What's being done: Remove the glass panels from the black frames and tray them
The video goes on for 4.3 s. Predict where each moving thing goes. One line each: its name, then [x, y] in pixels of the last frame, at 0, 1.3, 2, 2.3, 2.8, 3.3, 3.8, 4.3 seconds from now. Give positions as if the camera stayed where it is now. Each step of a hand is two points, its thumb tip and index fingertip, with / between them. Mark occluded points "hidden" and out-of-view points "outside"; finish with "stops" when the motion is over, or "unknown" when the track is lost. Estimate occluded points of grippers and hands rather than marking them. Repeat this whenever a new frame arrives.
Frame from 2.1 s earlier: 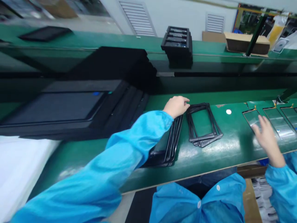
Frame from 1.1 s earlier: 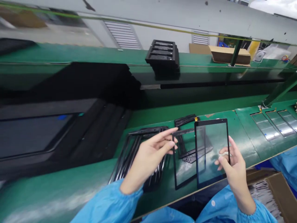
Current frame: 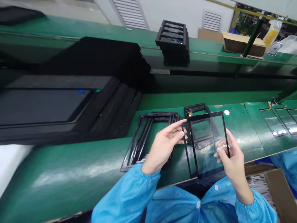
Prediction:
black-bordered glass panel: [209, 144] [214, 158] [213, 159] [213, 159] [214, 161] [213, 160] [212, 163] [211, 170]
black plastic frame: [200, 149] [213, 157] [213, 159] [213, 158] [214, 161] [213, 159] [212, 163] [210, 170]
left hand: [187, 132]/[186, 121] [196, 141]/[197, 130] [195, 141]/[196, 130] [195, 142]/[196, 130] [195, 142]/[196, 131] [195, 142]/[196, 130] [198, 147]/[198, 135] [193, 152]/[195, 142]
right hand: [218, 149]/[225, 131] [224, 158]/[232, 141] [223, 159]/[230, 142] [223, 159]/[230, 143] [223, 160]/[230, 143] [222, 160]/[229, 143] [230, 153]/[234, 138] [227, 143]/[223, 142]

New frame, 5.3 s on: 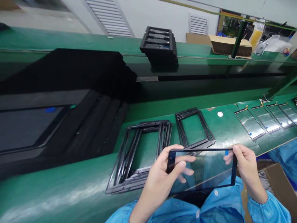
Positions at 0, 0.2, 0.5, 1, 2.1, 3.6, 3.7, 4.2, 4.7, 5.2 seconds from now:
black-bordered glass panel: [202, 169] [202, 166] [211, 168] [203, 177] [209, 164] hidden hidden [32, 84] stops
black plastic frame: [202, 169] [202, 166] [211, 168] [203, 177] [209, 164] hidden hidden [32, 84] stops
black-bordered glass panel: [250, 124] [250, 124] [250, 124] [250, 124] [250, 124] [250, 124] [250, 124] [236, 153] [232, 143] [219, 146]
black plastic frame: hidden hidden hidden hidden [194, 130] [194, 130] [194, 130] [194, 130] [195, 124] [187, 147]
left hand: [187, 156]/[180, 151] [184, 154]/[179, 144] [203, 157]/[209, 153] [198, 150]/[202, 148] [191, 151]/[187, 144] unknown
right hand: [234, 144]/[228, 155] [230, 148]/[226, 145] [224, 153]/[221, 150] [226, 142]/[216, 144] [239, 148]/[232, 143] [218, 150]/[215, 149] [221, 143]/[220, 138] [230, 167]/[231, 154] [241, 145]/[238, 138] [225, 146]/[223, 138]

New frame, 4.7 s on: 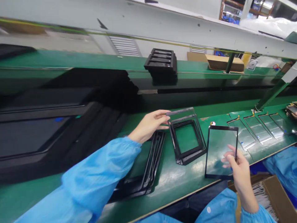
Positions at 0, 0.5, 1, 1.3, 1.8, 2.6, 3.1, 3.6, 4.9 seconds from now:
black-bordered glass panel: [221, 152] [207, 153] [198, 154] [192, 157] [196, 159] [203, 179] [205, 180] [196, 176] [193, 178]
black plastic frame: [187, 133] [176, 155] [177, 159] [180, 171] [186, 170] [196, 178] [200, 177] [205, 179] [202, 184]
left hand: [173, 118]/[171, 114] [161, 139]/[157, 129] [162, 150]/[161, 140] [161, 158]/[164, 147] [170, 156]/[173, 145] [181, 158]/[184, 148] [184, 162]/[187, 150] [186, 162]/[189, 150] [186, 165]/[188, 154]
right hand: [230, 154]/[229, 148] [213, 154]/[213, 148] [208, 155]/[210, 147] [205, 157]/[208, 148] [209, 159]/[210, 151] [216, 170]/[221, 153] [217, 169]/[221, 153] [214, 171]/[220, 154] [220, 162]/[221, 148]

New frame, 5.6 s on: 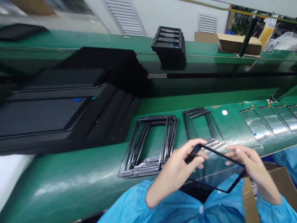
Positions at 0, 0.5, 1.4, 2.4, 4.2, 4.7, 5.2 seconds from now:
black-bordered glass panel: [214, 168] [209, 166] [215, 169] [219, 176] [85, 99] [87, 77] [88, 56]
black plastic frame: [214, 168] [209, 166] [215, 169] [219, 176] [85, 99] [87, 77] [88, 56]
left hand: [203, 158]/[207, 144] [197, 152]/[187, 143] [215, 156]/[221, 154] [213, 165]/[217, 145] outside unknown
right hand: [232, 148]/[225, 150] [242, 145]/[236, 155] [229, 154]/[225, 151] [221, 153]/[216, 157] unknown

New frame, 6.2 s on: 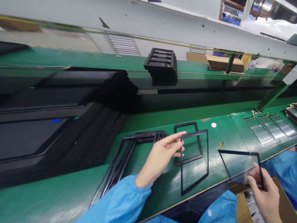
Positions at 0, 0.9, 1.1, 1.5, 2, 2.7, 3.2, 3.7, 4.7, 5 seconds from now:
black-bordered glass panel: [241, 168] [208, 180] [207, 179] [201, 179] [198, 185] [197, 206] [191, 185] [194, 190] [191, 202] [198, 198]
black plastic frame: [194, 161] [204, 176] [203, 176] [206, 178] [203, 185] [203, 205] [194, 187] [200, 191] [197, 202] [201, 200]
left hand: [186, 142]/[186, 134] [189, 160]/[192, 149] [189, 160]/[191, 149] [187, 158]/[189, 147] [189, 164]/[191, 154] [195, 183]/[206, 164] [178, 168]/[174, 162] [184, 172]/[187, 163] [193, 170]/[200, 162] [196, 181]/[201, 160]
right hand: [248, 177]/[250, 166] [220, 178]/[226, 161] [219, 178]/[225, 162] [216, 178]/[224, 160] [223, 171]/[227, 155] [207, 173]/[203, 171] [227, 163]/[223, 174] [221, 173]/[220, 169] [223, 161]/[213, 170] [210, 168]/[205, 178]

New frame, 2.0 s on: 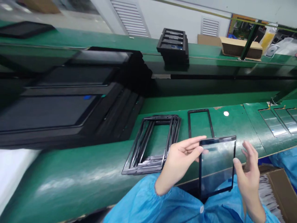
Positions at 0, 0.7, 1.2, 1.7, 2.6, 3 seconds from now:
black-bordered glass panel: [217, 167] [219, 184] [210, 167] [214, 171] [213, 180] [217, 179]
black plastic frame: [217, 167] [218, 184] [209, 168] [213, 171] [212, 180] [215, 179]
left hand: [205, 146]/[206, 138] [211, 164]/[222, 148] [196, 149]/[191, 143] [200, 153]/[203, 145] [210, 152]/[214, 146] [212, 163]/[215, 144]
right hand: [236, 157]/[240, 143] [223, 156]/[218, 154] [242, 151]/[236, 160] [235, 158]/[233, 155] [238, 148]/[227, 155] [226, 153]/[219, 161]

